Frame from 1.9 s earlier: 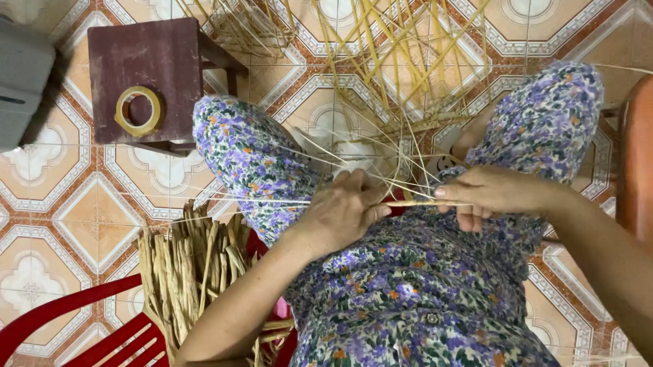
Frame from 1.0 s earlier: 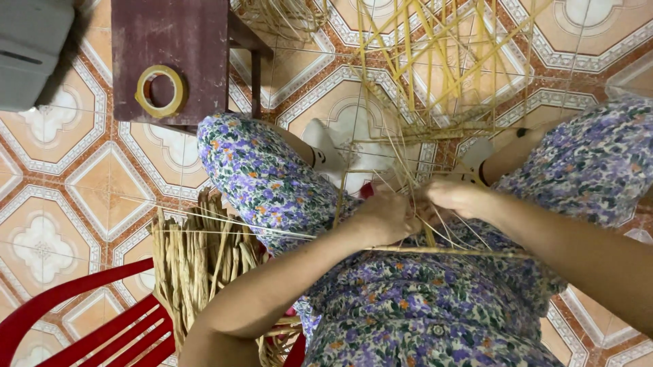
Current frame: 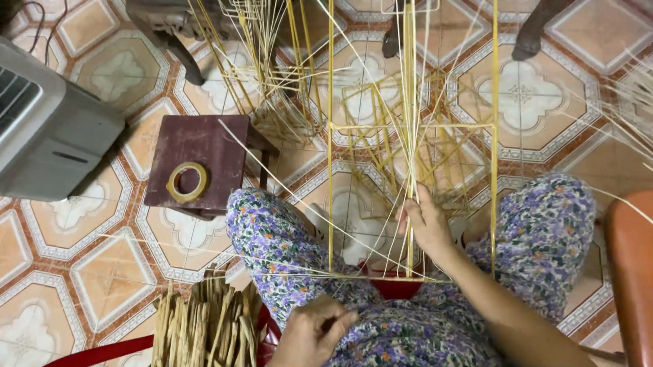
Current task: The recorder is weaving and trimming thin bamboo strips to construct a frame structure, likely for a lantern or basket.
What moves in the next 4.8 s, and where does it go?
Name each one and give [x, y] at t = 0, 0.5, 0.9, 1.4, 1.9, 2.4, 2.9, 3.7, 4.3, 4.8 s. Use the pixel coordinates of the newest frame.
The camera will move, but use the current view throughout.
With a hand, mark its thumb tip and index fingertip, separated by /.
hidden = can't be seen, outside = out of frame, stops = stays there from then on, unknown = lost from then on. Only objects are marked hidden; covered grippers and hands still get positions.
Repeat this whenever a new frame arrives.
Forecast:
yellow wire frame with white strips: [411, 133] [425, 175] [425, 191] [424, 184] [423, 187] [424, 187] [410, 181] [421, 178] [412, 186] [396, 194]
left hand: [350, 309]/[345, 309] [319, 283]/[328, 267] [341, 297]/[349, 272] [327, 256]/[338, 243] [329, 261]/[301, 229] [337, 257]/[337, 261] [379, 215]/[375, 220] [415, 193]/[411, 177] [420, 194]/[412, 178] [408, 212]/[408, 197]
right hand: [409, 200]/[404, 190] [416, 209]/[410, 193] [420, 204]/[415, 183] [418, 210]/[412, 191] [417, 212]/[413, 192] [415, 215]/[411, 197] [404, 224]/[397, 210] [431, 242]/[429, 246] [407, 262]/[401, 248] [418, 215]/[411, 208]

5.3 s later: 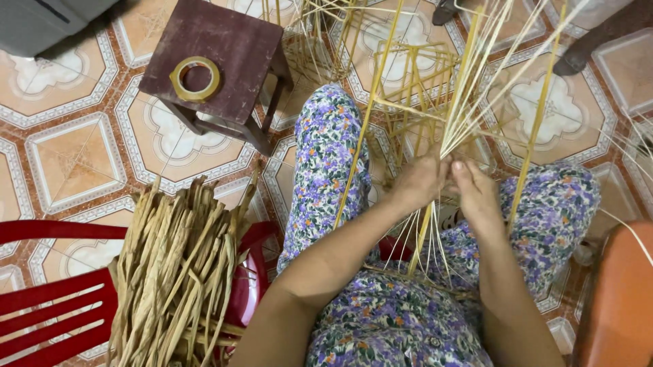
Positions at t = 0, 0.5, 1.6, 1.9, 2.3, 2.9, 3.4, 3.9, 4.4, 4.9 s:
yellow wire frame with white strips: [449, 138] [436, 144] [477, 163] [487, 130] [483, 131] [454, 124] [452, 105] [455, 165] [456, 166] [462, 171]
dried tan fiber strand: hidden hidden [235, 144] [358, 142] [396, 202] [439, 170] [514, 257] [436, 185] [439, 200] [448, 184]
left hand: [448, 161]/[445, 157] [434, 165]/[434, 144] [221, 77]/[232, 85] [436, 128]/[428, 128] [456, 176]/[460, 156] [449, 161]/[456, 147] [431, 118]/[432, 115] [442, 170]/[433, 172] [438, 171]/[439, 172] [447, 181]/[448, 175]
right hand: [464, 160]/[450, 161] [437, 145]/[433, 140] [495, 140]/[480, 142] [477, 149]/[462, 148] [467, 150]/[457, 148] [458, 159]/[460, 143] [502, 181]/[488, 182] [448, 194]/[448, 202] [436, 183]/[425, 184] [459, 186]/[454, 187]

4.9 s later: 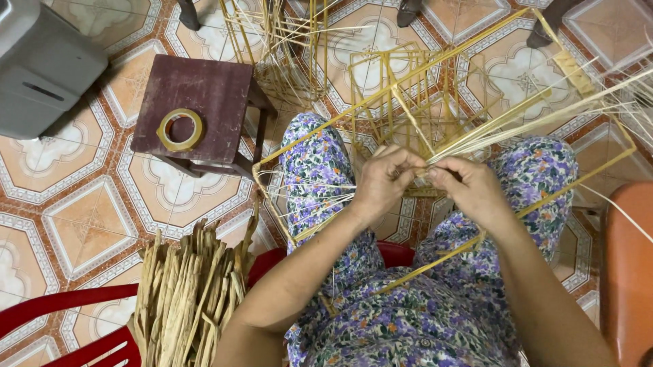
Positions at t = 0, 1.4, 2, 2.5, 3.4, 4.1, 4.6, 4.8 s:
yellow wire frame with white strips: [434, 158] [437, 154] [437, 154] [431, 154] [426, 157] [415, 151] [412, 150] [410, 150]
dried tan fiber strand: [423, 173] [381, 139] [408, 211] [389, 210] [338, 196] [316, 153] stops
metal scissors: hidden hidden hidden hidden outside [647, 314] [629, 286] [452, 212]
left hand: [421, 171]/[420, 165] [411, 161]/[414, 158] [411, 163]/[408, 161] [404, 180]/[398, 178] [382, 174]/[380, 166] [362, 157]/[360, 153] stops
right hand: [434, 174]/[431, 175] [421, 167]/[427, 165] [417, 157]/[414, 158] [421, 151]/[427, 148] outside unknown

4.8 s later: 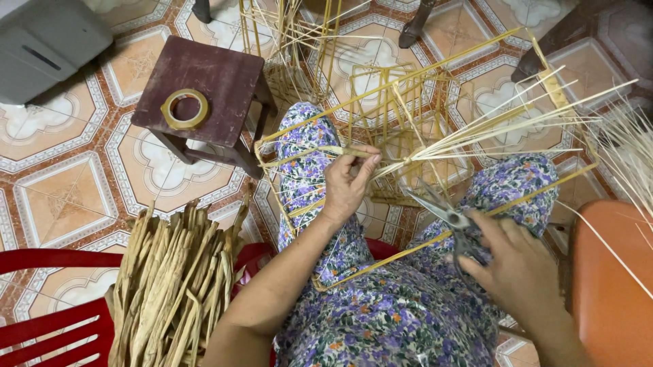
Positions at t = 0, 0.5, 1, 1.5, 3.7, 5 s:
yellow wire frame with white strips: [420, 155] [419, 155] [417, 153] [428, 153] [346, 69] [299, 3]
dried tan fiber strand: [326, 150] [322, 154] [348, 164] [359, 159] hidden hidden
metal scissors: [454, 219] [422, 188] [641, 332] [651, 350] stops
left hand: [377, 158]/[376, 152] [373, 159]/[374, 154] [398, 192]/[392, 183] [409, 190]/[400, 183] [350, 90]/[344, 74] [323, 42]/[312, 15]
right hand: [458, 263]/[472, 215] [432, 223]/[440, 182] [617, 344]/[642, 346] [456, 218]/[468, 188] [520, 2]/[494, 13] [373, 177]/[378, 170]

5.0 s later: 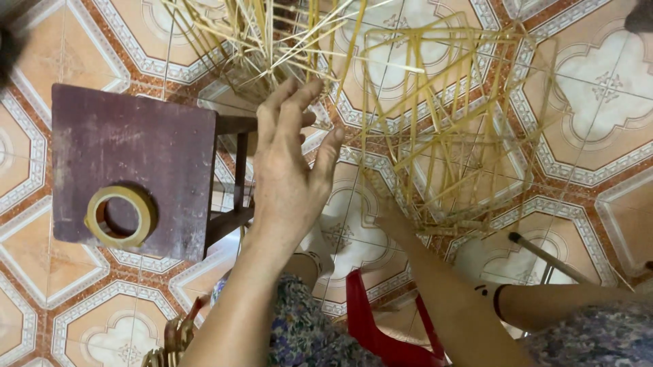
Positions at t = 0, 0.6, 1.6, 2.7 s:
bare yellow wire frame: [418, 133] [417, 126] [465, 206] [508, 196]
left hand: [340, 129]/[317, 88] [338, 122]/[326, 92] [398, 202]/[402, 204] [371, 288]/[368, 291]
right hand: [397, 190]/[402, 177] [406, 198]/[403, 195] [410, 298]/[400, 273] outside

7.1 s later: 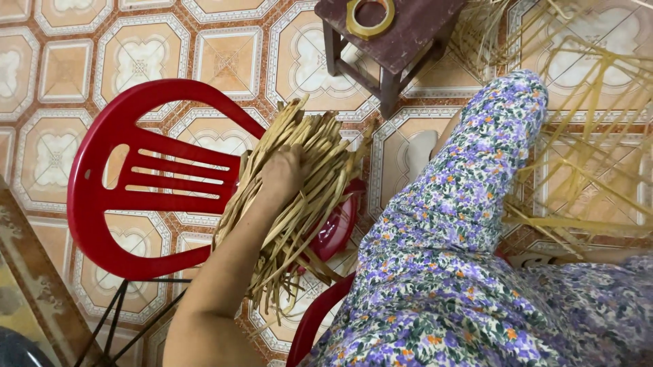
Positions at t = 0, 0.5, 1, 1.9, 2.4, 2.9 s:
dried tan fiber strand: [286, 163] [299, 119] outside [582, 294] [576, 301] [580, 316]
left hand: [307, 164]/[298, 161] [304, 92]/[313, 99] outside outside outside outside

